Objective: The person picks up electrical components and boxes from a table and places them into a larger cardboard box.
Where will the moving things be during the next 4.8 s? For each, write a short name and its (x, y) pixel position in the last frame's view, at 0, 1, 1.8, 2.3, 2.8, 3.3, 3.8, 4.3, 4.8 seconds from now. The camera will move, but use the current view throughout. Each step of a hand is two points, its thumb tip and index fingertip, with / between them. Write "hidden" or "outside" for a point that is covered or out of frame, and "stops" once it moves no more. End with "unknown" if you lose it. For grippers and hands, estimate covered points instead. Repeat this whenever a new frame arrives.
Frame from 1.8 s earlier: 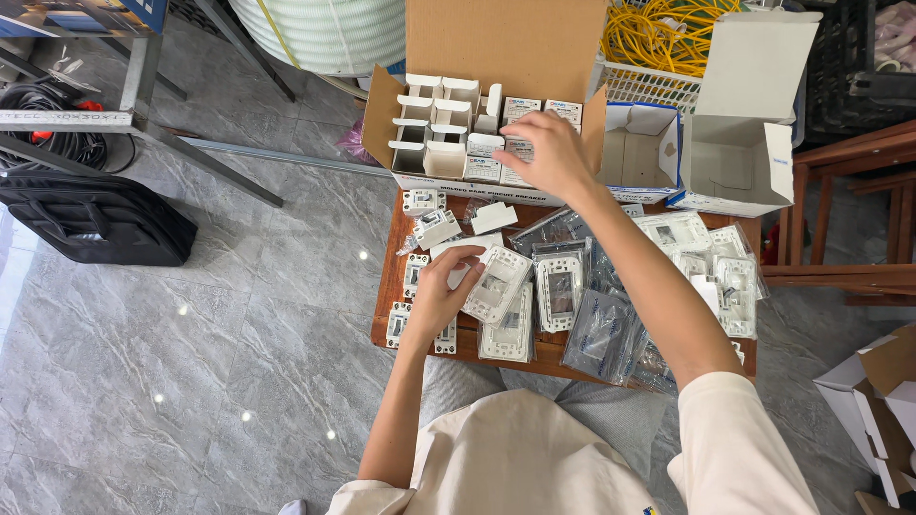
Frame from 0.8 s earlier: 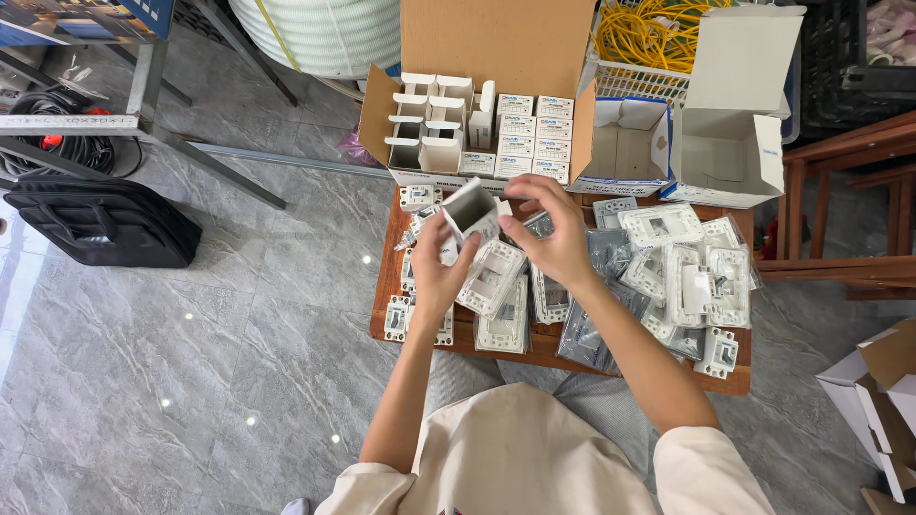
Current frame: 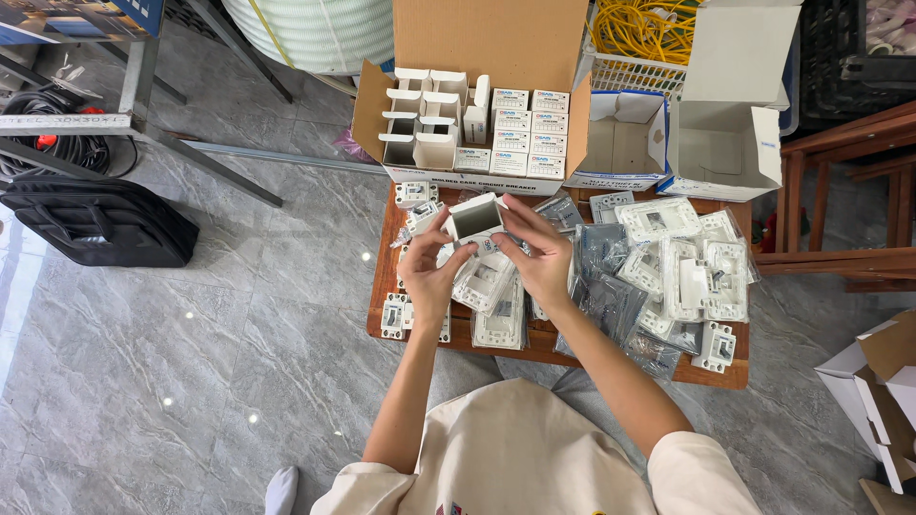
small white product box: (475, 222) (487, 246) (492, 207) stops
white mini circuit breaker: (446, 270) (446, 270) (446, 270) (446, 270) (444, 269) (450, 272) (463, 255) (479, 247) (485, 250)
left hand: (476, 245)/(453, 240) (480, 265)/(474, 225) (446, 231)/(445, 216) (431, 245)/(426, 230) (450, 287)/(436, 255) (449, 265)/(434, 246) (471, 271)/(464, 231) (480, 247)/(456, 214) (476, 245)/(462, 218)
right hand: (491, 237)/(498, 219) (505, 262)/(511, 214) (502, 216)/(511, 201) (509, 212)/(518, 199) (512, 220)/(527, 198) (517, 220)/(538, 194) (472, 279)/(464, 225) (482, 260)/(481, 231) (482, 260)/(481, 231)

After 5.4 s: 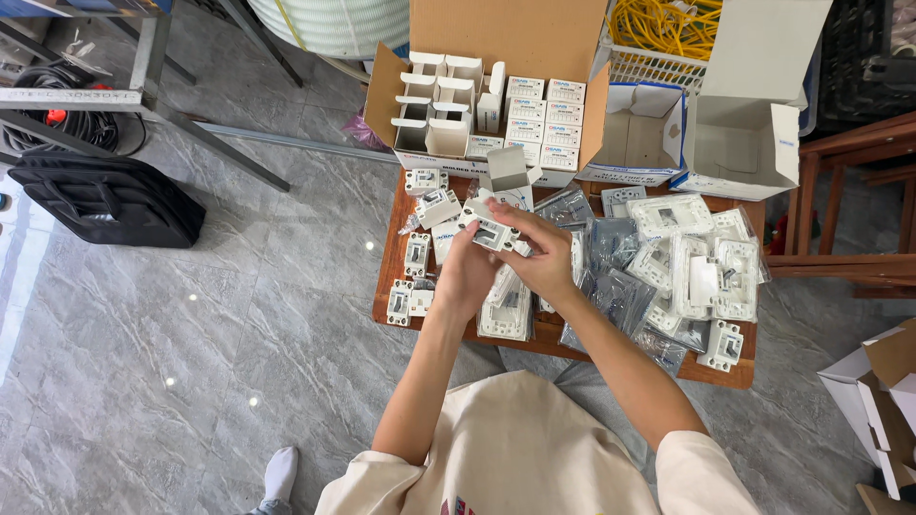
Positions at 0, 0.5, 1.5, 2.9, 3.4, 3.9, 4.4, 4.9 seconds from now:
small white product box: (512, 192) (512, 192) (512, 192) (499, 214) (497, 218) (504, 220) (507, 214) (521, 207)
white mini circuit breaker: (488, 230) (486, 228) (506, 216) (530, 194) (520, 210) (520, 217) (517, 208) (529, 191)
left hand: (469, 221)/(497, 198) (517, 254)/(521, 229) (502, 231)/(477, 190) (496, 238)/(487, 181) (497, 241)/(487, 182) (507, 243)/(494, 185) (498, 233)/(469, 178) (411, 218)/(415, 204)
right hand: (484, 242)/(494, 215) (486, 243)/(494, 213) (512, 242)/(522, 199) (546, 207)/(548, 173) (525, 218)/(517, 202) (519, 245)/(521, 228) (522, 228)/(544, 175) (537, 216)/(551, 178)

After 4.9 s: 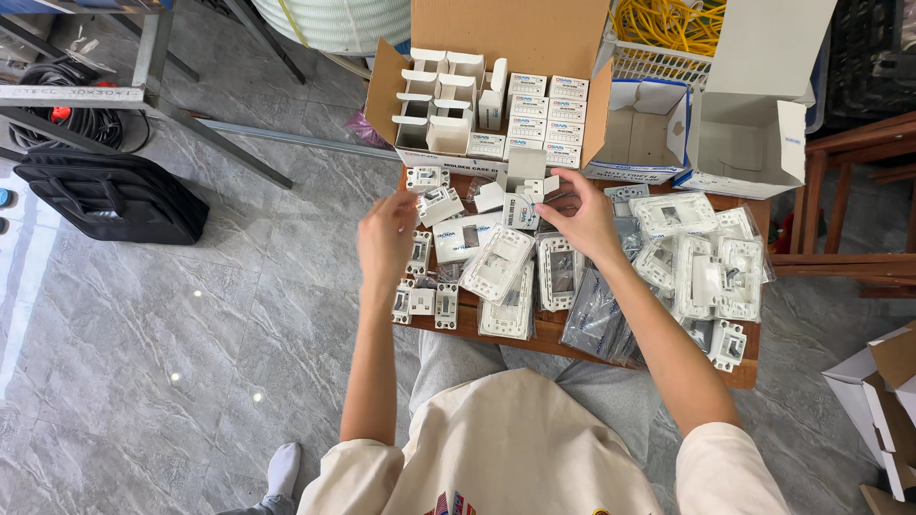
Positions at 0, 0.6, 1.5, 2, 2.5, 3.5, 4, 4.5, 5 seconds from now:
small white product box: (522, 203) (522, 198) (522, 198) (522, 198) (522, 202) (505, 213) (501, 209) (500, 215) (496, 206)
white mini circuit breaker: (531, 190) (531, 190) (531, 190) (531, 190) (531, 187) hidden hidden hidden (502, 199)
small clear bag of screws: (410, 220) (409, 218) (484, 232) (490, 230) (546, 189) hidden hidden hidden hidden
left hand: (412, 213)/(415, 199) (405, 225)/(403, 225) (487, 249)/(480, 225) (478, 238)/(488, 237) (514, 220)/(489, 181) (507, 233)/(501, 203) (504, 232)/(489, 201) (504, 235)/(492, 204) (500, 224)/(468, 194)
right hand: (539, 212)/(553, 174) (552, 198)/(577, 170) (491, 236)/(494, 221) (492, 240)/(493, 225) (545, 200)/(551, 185) (516, 211)/(516, 209) (510, 226)/(505, 203) (508, 222)/(507, 218) (510, 215)/(525, 180)

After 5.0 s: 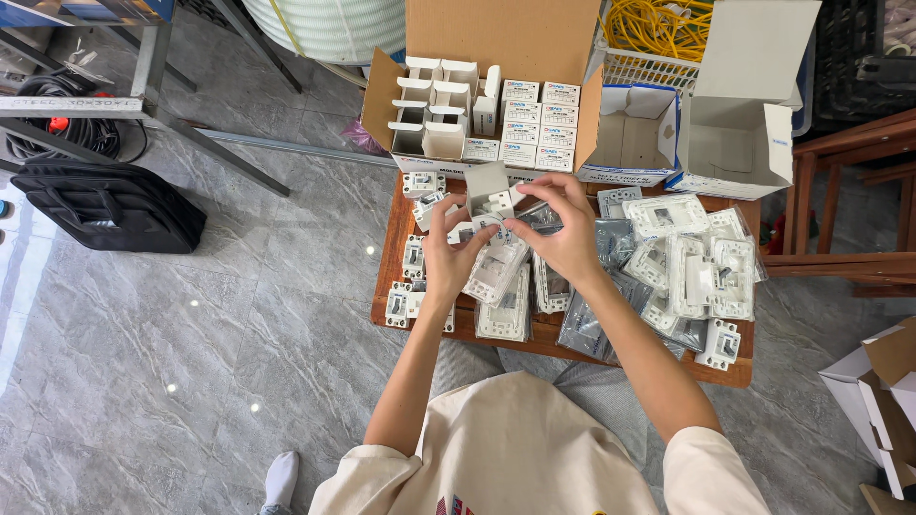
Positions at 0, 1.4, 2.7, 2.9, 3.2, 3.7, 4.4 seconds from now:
small white product box: (491, 210) (494, 213) (496, 226) (497, 226) (497, 226) (499, 227) (500, 233)
left hand: (495, 227)/(463, 199) (498, 227)/(490, 204) (498, 233)/(485, 207) (496, 233)/(474, 192) (499, 229)/(488, 195) (500, 234)/(487, 194) (500, 228)/(496, 193)

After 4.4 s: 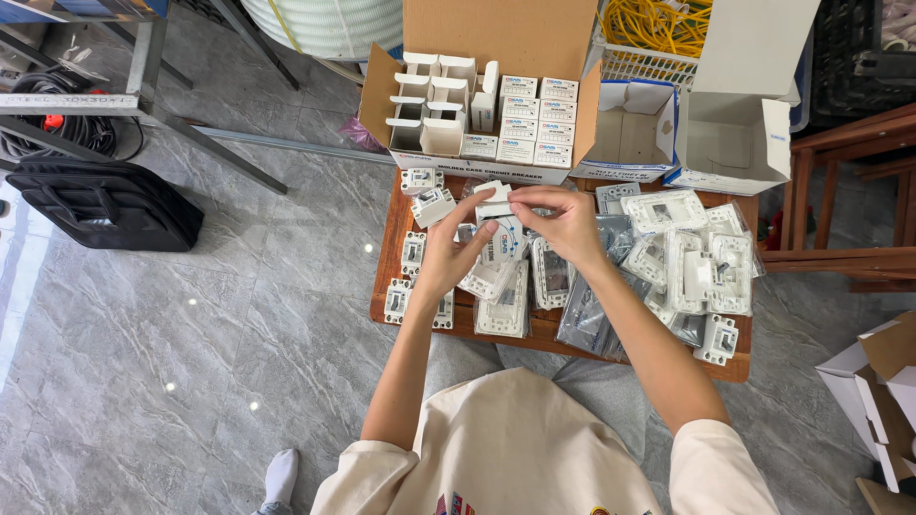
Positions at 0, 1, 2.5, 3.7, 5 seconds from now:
small white product box: (498, 229) (499, 237) (502, 236) (497, 222) (479, 116)
left hand: (498, 224)/(495, 188) (484, 216)/(495, 207) (492, 226)/(493, 213) (493, 231)/(483, 211) (439, 225)/(446, 215)
right hand: (514, 207)/(512, 196) (508, 211)/(506, 205) (515, 212)/(514, 207) (498, 232)/(505, 213) (491, 131)/(474, 107)

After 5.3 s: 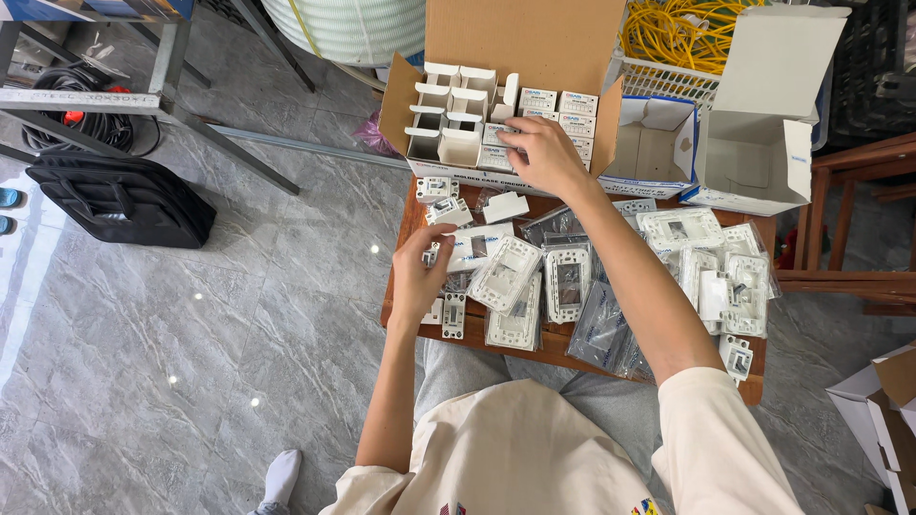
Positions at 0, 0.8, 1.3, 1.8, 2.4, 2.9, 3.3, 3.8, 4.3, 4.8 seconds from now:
white mini circuit breaker: (448, 213) (448, 213) (467, 217) (503, 224) (507, 233) (504, 232) (501, 232) (519, 239) (518, 249) (518, 250)
left hand: (450, 239)/(456, 229) (452, 235)/(424, 210) (470, 231)/(455, 206) (496, 241)/(488, 229) (505, 253)/(496, 231) (519, 268)/(487, 203) (510, 253)/(483, 208) (505, 252)/(495, 222) (468, 227)/(465, 215) (445, 157)/(441, 157)
right hand: (510, 149)/(500, 138) (533, 235)/(527, 223) (502, 244)/(513, 211) (493, 242)/(517, 202) (515, 226)/(525, 205) (523, 223)/(518, 212) (516, 233)/(518, 218) (536, 225)/(530, 213) (532, 251)/(533, 233) (543, 244)/(544, 225)

